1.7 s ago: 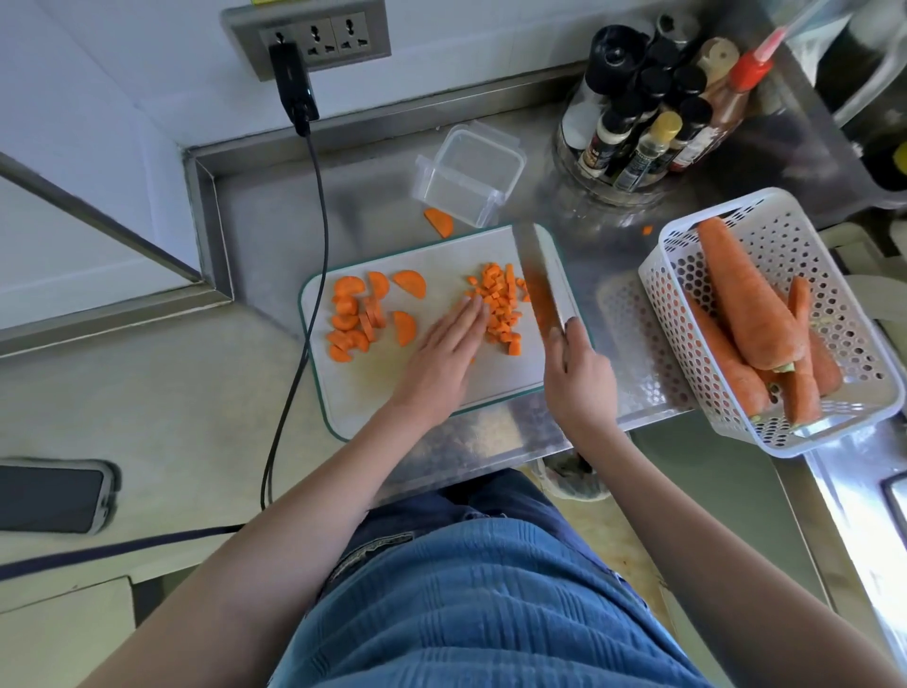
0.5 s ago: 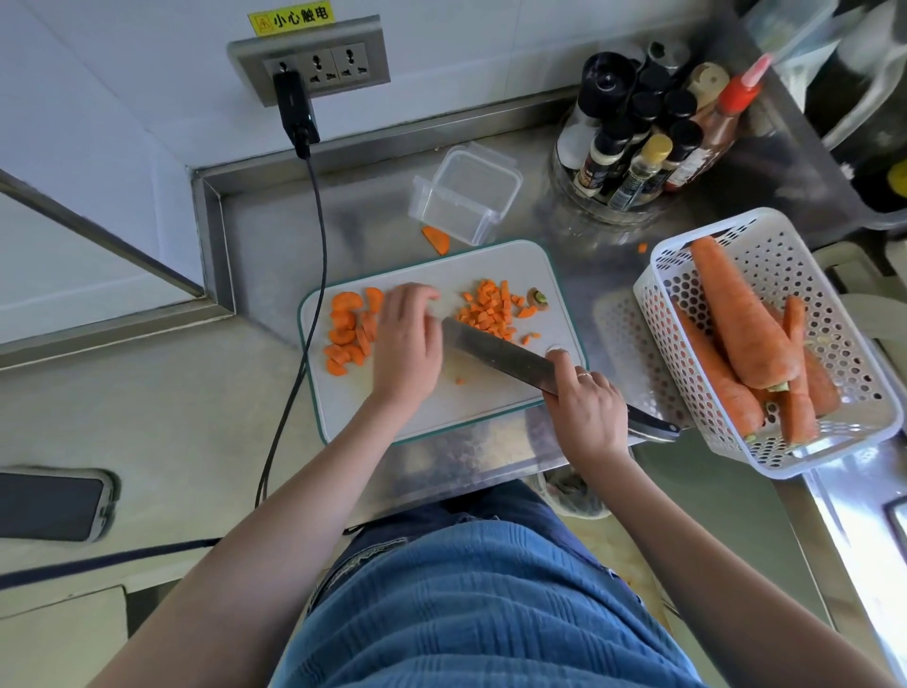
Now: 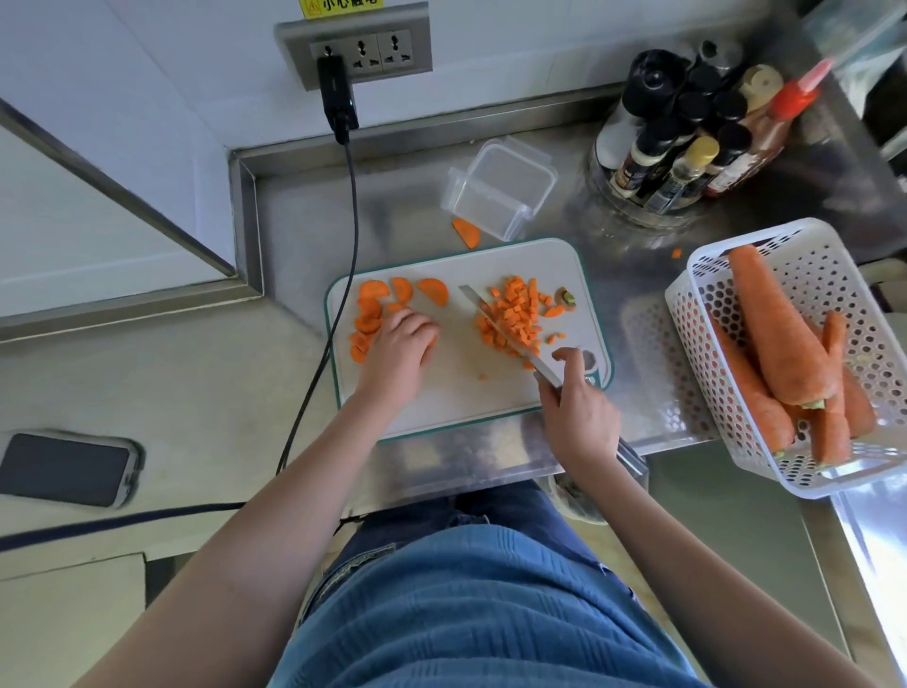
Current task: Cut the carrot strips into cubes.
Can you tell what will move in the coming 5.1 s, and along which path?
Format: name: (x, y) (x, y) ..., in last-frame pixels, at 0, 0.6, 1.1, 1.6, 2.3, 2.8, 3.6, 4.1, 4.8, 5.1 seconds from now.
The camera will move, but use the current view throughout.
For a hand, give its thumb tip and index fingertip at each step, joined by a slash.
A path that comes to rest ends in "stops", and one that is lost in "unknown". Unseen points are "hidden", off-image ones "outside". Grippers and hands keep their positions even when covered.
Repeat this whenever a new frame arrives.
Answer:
kitchen knife with black handle: (546, 373) (522, 377) (512, 368) (516, 355) (524, 356) (510, 353) (509, 360) (503, 358) stops
half-moon carrot slice: (428, 345) (428, 338) (429, 361) (434, 387) stops
half-moon carrot slice: (434, 291) (434, 291) (434, 291) (434, 291) (445, 302) (426, 370) (437, 384) stops
left hand: (418, 355)/(434, 340) (411, 357)/(421, 343) (410, 371)/(422, 346) (424, 409)/(420, 383) (415, 325)/(432, 306) (418, 369)/(411, 361) (430, 392)/(434, 366) (433, 387)/(439, 362) (424, 374)/(434, 344) (386, 362)/(408, 342)
right hand: (544, 374)/(559, 356) (521, 378)/(540, 371) (508, 366)/(526, 357) (515, 359)/(531, 343) (524, 364)/(540, 354) (507, 355)/(523, 340) (503, 359)/(517, 347) (498, 357)/(513, 347) stops

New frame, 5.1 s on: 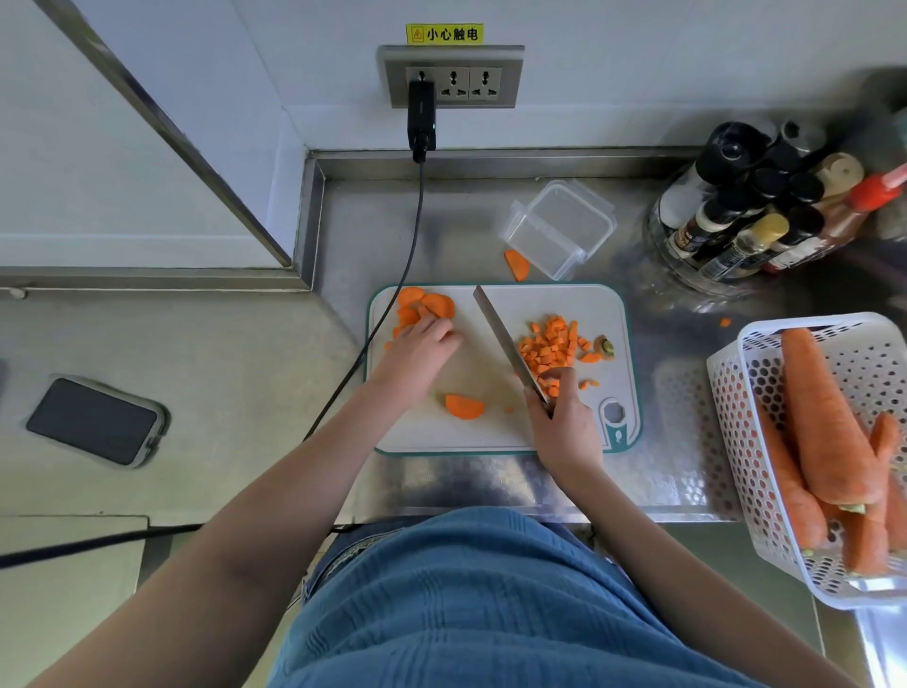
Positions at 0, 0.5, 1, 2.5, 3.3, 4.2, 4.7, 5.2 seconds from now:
kitchen knife with black handle: (536, 389) (537, 388) (533, 398) (529, 402) (494, 417) (485, 415) (522, 415) (563, 407)
half-moon carrot slice: (463, 409) (463, 409) (463, 409) (476, 417) (472, 409) (471, 408) (476, 403) (489, 408)
half-moon carrot slice: (463, 406) (463, 406) (463, 406) (476, 414) (472, 406) (471, 406) (477, 401) (489, 408)
half-moon carrot slice: (444, 351) (437, 373) (431, 396) (474, 410) (471, 405) stops
left hand: (415, 376)/(441, 361) (434, 371)/(441, 354) (456, 394)/(444, 392) (457, 407)/(477, 405) (464, 400)/(465, 413) (463, 403)/(463, 403) (446, 390)/(450, 401) (483, 420)/(513, 368)
right hand: (530, 387)/(547, 379) (530, 384)/(549, 377) (529, 395)/(544, 388) (525, 399)/(525, 386) (493, 415)/(497, 424) (485, 420)/(491, 420) (520, 406)/(520, 421) (561, 399)/(555, 410)

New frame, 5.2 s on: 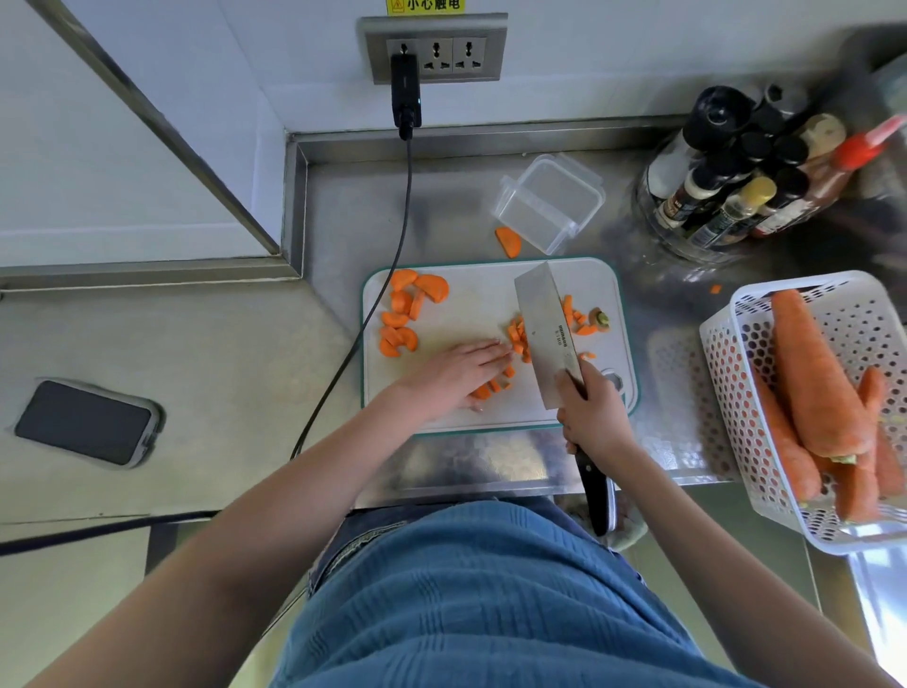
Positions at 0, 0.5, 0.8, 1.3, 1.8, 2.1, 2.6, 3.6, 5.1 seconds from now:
kitchen knife with black handle: (563, 380) (559, 382) (534, 375) (548, 378) (508, 390) (499, 386) (498, 380) (486, 380) (488, 385)
half-moon carrot slice: (489, 386) (468, 377) stops
half-moon carrot slice: (489, 386) (468, 376) stops
left hand: (484, 399)/(510, 345) (471, 411)/(466, 368) (453, 367)/(448, 356) (435, 401)/(434, 362) (449, 393)/(453, 366) (448, 388)/(452, 357) (455, 394)/(466, 365) (467, 389)/(465, 382) (459, 389)/(464, 379)
right hand: (561, 372)/(555, 384) (558, 372)/(559, 382) (544, 406)/(554, 382) (544, 373)/(556, 378) (510, 387)/(512, 397) (499, 384)/(503, 394) (497, 377)/(502, 392) (488, 384)/(493, 389) (487, 389)/(490, 393)

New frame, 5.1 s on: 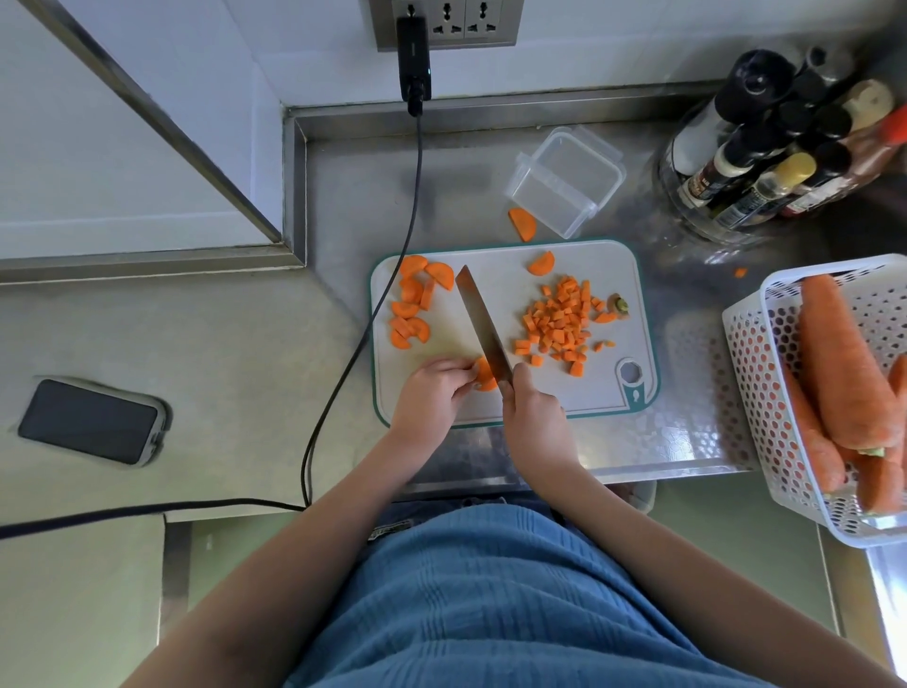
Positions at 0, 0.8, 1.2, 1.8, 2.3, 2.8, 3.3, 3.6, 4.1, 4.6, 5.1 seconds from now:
kitchen knife with black handle: (505, 379) (504, 378) (494, 385) (495, 384) (494, 382) (541, 378) (563, 386) (570, 397) (533, 398) (570, 378) (607, 373)
pile of diced carrot: (560, 322) (560, 322) (560, 322) (560, 322) (560, 322) (560, 322) (560, 322) (560, 322) (560, 322) (572, 322) (579, 335)
half-moon carrot slice: (485, 374) (479, 375) (477, 376) (479, 377) (472, 380) (510, 367) hidden hidden hidden hidden hidden
half-moon carrot slice: (485, 373) (479, 374) (477, 374) (479, 375) (472, 378) (510, 366) hidden hidden hidden hidden hidden
half-moon carrot slice: (541, 264) (541, 264) (541, 264) (541, 264) (541, 264) (541, 264) (541, 264) (541, 264) (541, 264) (541, 264) (521, 292)
left hand: (474, 383)/(478, 372) (460, 382)/(467, 366) (469, 383)/(472, 377) (467, 376)/(472, 369) (480, 390)/(475, 377) (511, 374)/(498, 356) (510, 356)/(521, 340) (543, 380)/(529, 369) (429, 336)/(433, 316) (445, 358)/(453, 350) (533, 274)/(562, 248)
right hand: (504, 384)/(507, 387) (505, 379)/(508, 386) (500, 394)/(500, 388) (498, 393)/(505, 383) (505, 395)/(502, 384) (540, 379)/(546, 387) (558, 396)/(572, 354) (580, 409)/(589, 379) (532, 395)/(540, 404) (573, 374)/(569, 378) (612, 373)/(614, 405)

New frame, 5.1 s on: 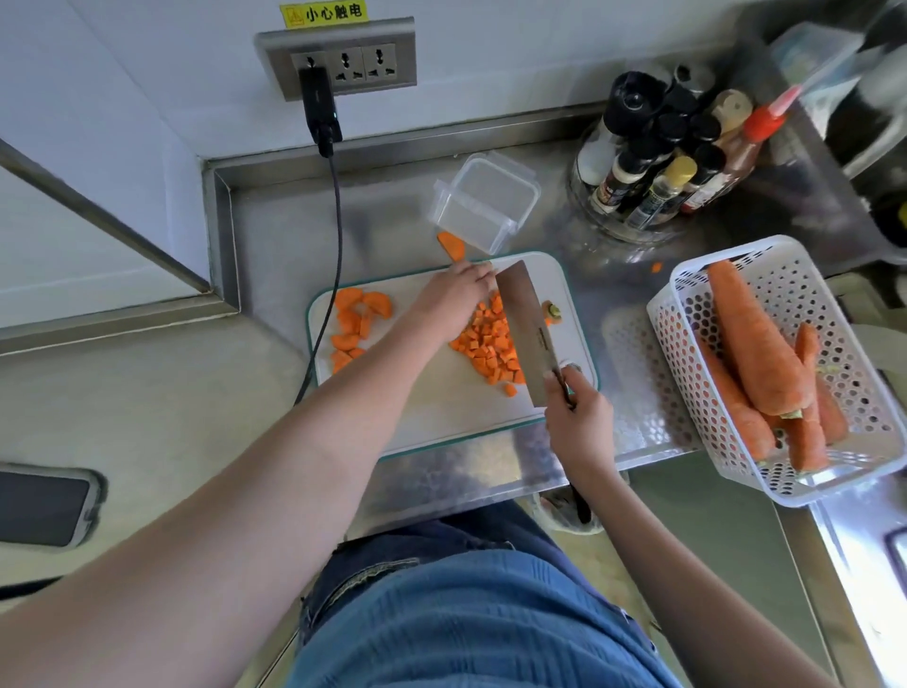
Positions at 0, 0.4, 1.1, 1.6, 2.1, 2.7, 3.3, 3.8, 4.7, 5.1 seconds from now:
kitchen knife with black handle: (546, 376) (524, 382) (491, 376) (485, 373) (479, 377) (474, 378) (482, 375) (489, 374) (478, 385) (485, 381)
half-moon carrot slice: (455, 310) (441, 334) (417, 400) (417, 400) (420, 396) stops
half-moon carrot slice: (377, 304) (377, 304) (377, 304) (377, 304) (377, 304) (377, 304) (377, 298) (408, 338) (418, 386) (421, 389)
left hand: (467, 292)/(492, 264) (429, 349)/(446, 312) (363, 309)/(363, 307) (415, 401)/(406, 384) (413, 412)/(405, 398) (416, 405)/(413, 381) (367, 336)/(387, 297) (403, 345)/(400, 342) (425, 402)/(417, 376) (425, 403)/(419, 375)
right hand: (550, 376)/(556, 405) (527, 380)/(534, 408) (493, 372)/(493, 395) (487, 369)/(490, 391) (479, 372)/(482, 394) (472, 370)/(471, 390) (484, 371)/(482, 389) (490, 372)/(487, 392) (478, 381)/(473, 394) (485, 377)/(483, 395)

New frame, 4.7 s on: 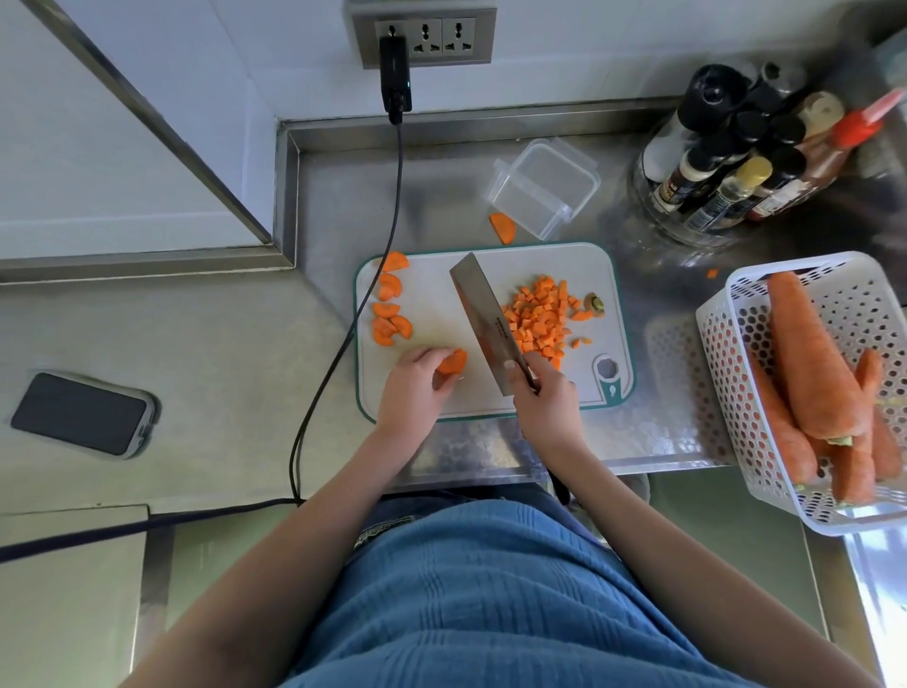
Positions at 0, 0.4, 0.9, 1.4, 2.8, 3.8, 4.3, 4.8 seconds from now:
kitchen knife with black handle: (512, 365) (519, 361) (518, 364) (499, 377) (479, 370) (502, 367) (559, 357) (535, 359)
half-moon carrot slice: (452, 365) (454, 367) (465, 372) (464, 370) (463, 364) (464, 363) (486, 367) (465, 369)
half-moon carrot slice: (452, 363) (454, 365) (465, 371) (464, 369) (463, 363) (464, 362) (486, 366) (464, 368)
half-moon carrot slice: (452, 360) (454, 364) (465, 370) (464, 367) (463, 361) (464, 361) (486, 366) (464, 366)
left hand: (457, 375)/(452, 350) (456, 377)/(454, 350) (454, 377)/(480, 354) (458, 394)/(466, 393) (451, 365)/(451, 372) (450, 359)/(451, 370) (460, 355)/(505, 344) (467, 381)/(467, 347)
right hand: (512, 360)/(505, 372) (519, 357)/(516, 374) (519, 359)/(517, 376) (499, 374)/(498, 380) (479, 367)/(482, 374) (498, 365)/(500, 380) (559, 344)/(551, 361) (533, 347)/(529, 364)

